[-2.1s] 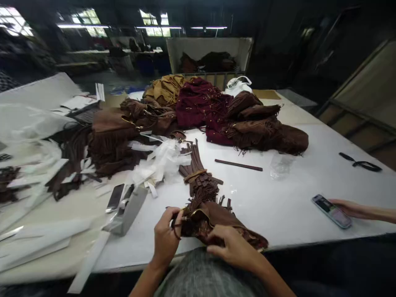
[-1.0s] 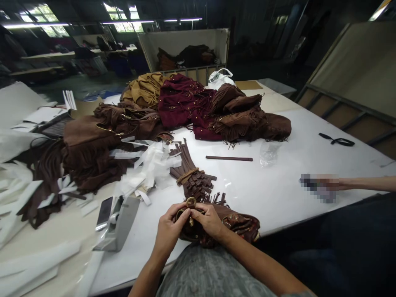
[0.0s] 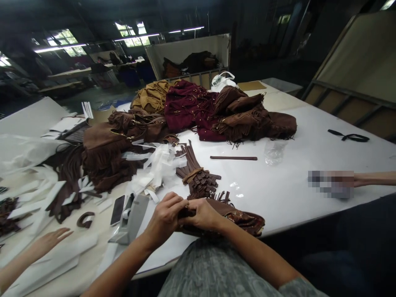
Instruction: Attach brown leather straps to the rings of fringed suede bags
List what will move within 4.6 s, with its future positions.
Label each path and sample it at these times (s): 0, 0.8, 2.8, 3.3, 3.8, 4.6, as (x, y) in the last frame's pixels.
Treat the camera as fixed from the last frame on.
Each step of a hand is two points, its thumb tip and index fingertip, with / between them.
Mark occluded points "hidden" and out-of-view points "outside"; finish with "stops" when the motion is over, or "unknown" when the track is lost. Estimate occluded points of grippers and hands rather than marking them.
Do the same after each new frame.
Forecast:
brown fringed suede bag: (226, 217) (220, 217) (183, 216) (192, 213) (200, 211) (199, 209)
left hand: (183, 206)/(192, 208) (183, 208)/(186, 211) (182, 240)/(190, 232) unknown

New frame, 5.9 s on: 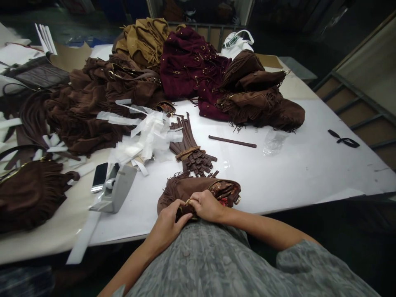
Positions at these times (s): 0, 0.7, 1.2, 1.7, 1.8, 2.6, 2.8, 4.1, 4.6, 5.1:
brown fringed suede bag: (198, 192) (201, 188) (208, 189) stops
left hand: (189, 213)/(189, 210) (192, 209)/(191, 204) (199, 208)/(194, 189) (195, 201)/(194, 193) (195, 198)/(194, 191) (197, 198)/(198, 188) (196, 193)/(196, 185) (194, 206)/(198, 197) (196, 201)/(190, 195) (192, 214)/(192, 202)
right hand: (191, 201)/(189, 207) (190, 200)/(198, 206) (199, 186)/(202, 198) (199, 184)/(199, 196) (199, 182)/(199, 193) (200, 182)/(199, 194) (203, 180)/(200, 191) (202, 198)/(199, 201) (196, 191)/(192, 192) (193, 204)/(198, 209)

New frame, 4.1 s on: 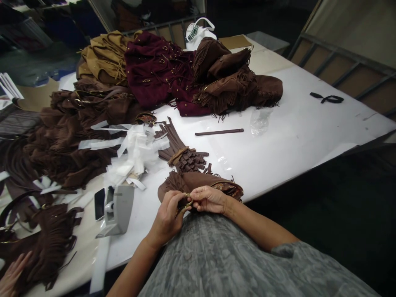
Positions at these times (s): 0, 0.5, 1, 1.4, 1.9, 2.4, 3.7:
left hand: (187, 206)/(188, 197) (190, 201)/(183, 197) (189, 214)/(186, 202) (190, 202)/(185, 192) (181, 200)/(183, 202) (175, 212)/(179, 214) (170, 198)/(169, 202)
right hand: (191, 197)/(191, 200) (186, 191)/(184, 193) (186, 204)/(192, 208) (189, 186)/(190, 195) (188, 197)/(183, 198) (178, 214)/(170, 215) (170, 200)/(168, 205)

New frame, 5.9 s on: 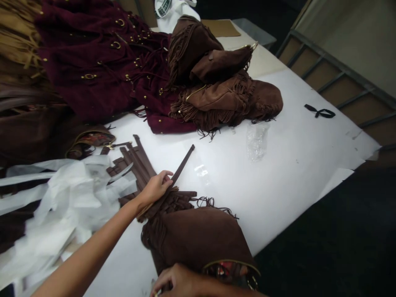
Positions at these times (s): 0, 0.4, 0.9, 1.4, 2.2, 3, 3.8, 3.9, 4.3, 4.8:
brown fringed suede bag: (201, 243) (202, 257) (198, 278) (197, 288) (196, 289) (197, 281) (200, 287) (201, 284) (201, 276) (203, 280)
brown leather strap: (173, 179) outside outside outside outside outside outside outside outside outside
left hand: (172, 180)/(173, 177) outside outside outside outside outside outside outside outside outside

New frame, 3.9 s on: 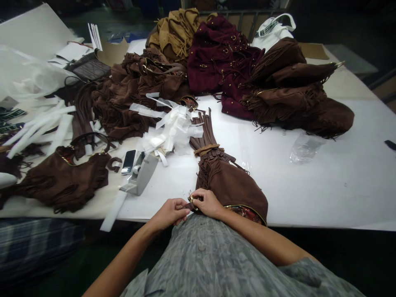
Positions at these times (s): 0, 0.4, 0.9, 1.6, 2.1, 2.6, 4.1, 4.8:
brown fringed suede bag: (232, 190) (232, 188) (232, 191) (232, 188) (234, 187) (223, 174) (230, 179) (229, 180)
brown leather strap: (183, 209) (179, 199) (179, 209) (182, 206) (191, 205) (188, 204) (173, 202) (184, 195)
left hand: (192, 210)/(188, 210) (185, 199)/(183, 187) (187, 201)/(188, 211) (192, 206)/(187, 216) (195, 201)/(191, 205) (192, 206)/(189, 204) (190, 187)/(186, 190) (190, 194)/(188, 198)
right hand: (193, 201)/(189, 202) (193, 200)/(189, 200) (193, 198)/(189, 199) (193, 201)/(189, 203) (192, 199)/(190, 202) (190, 204)/(189, 204) (190, 192)/(190, 195) (191, 191)/(191, 192)

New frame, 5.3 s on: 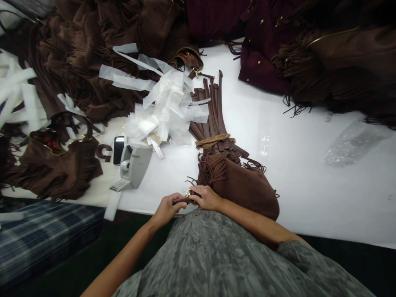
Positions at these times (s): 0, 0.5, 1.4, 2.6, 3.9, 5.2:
brown fringed suede bag: (238, 186) (238, 187) (240, 184) (245, 187) (252, 205) (252, 240)
brown leather strap: (179, 201) (182, 203) (182, 195) (152, 186) (157, 252) (156, 285)
left hand: (187, 205)/(186, 205) (189, 206)/(187, 206) (185, 196)/(186, 198) (188, 188)/(183, 193) (197, 221)/(191, 211) (192, 234)/(191, 229)
right hand: (189, 197)/(188, 197) (190, 197)/(188, 195) (189, 203)/(188, 198) (193, 201)/(195, 200) (200, 216)/(201, 216) (196, 244)/(195, 223)

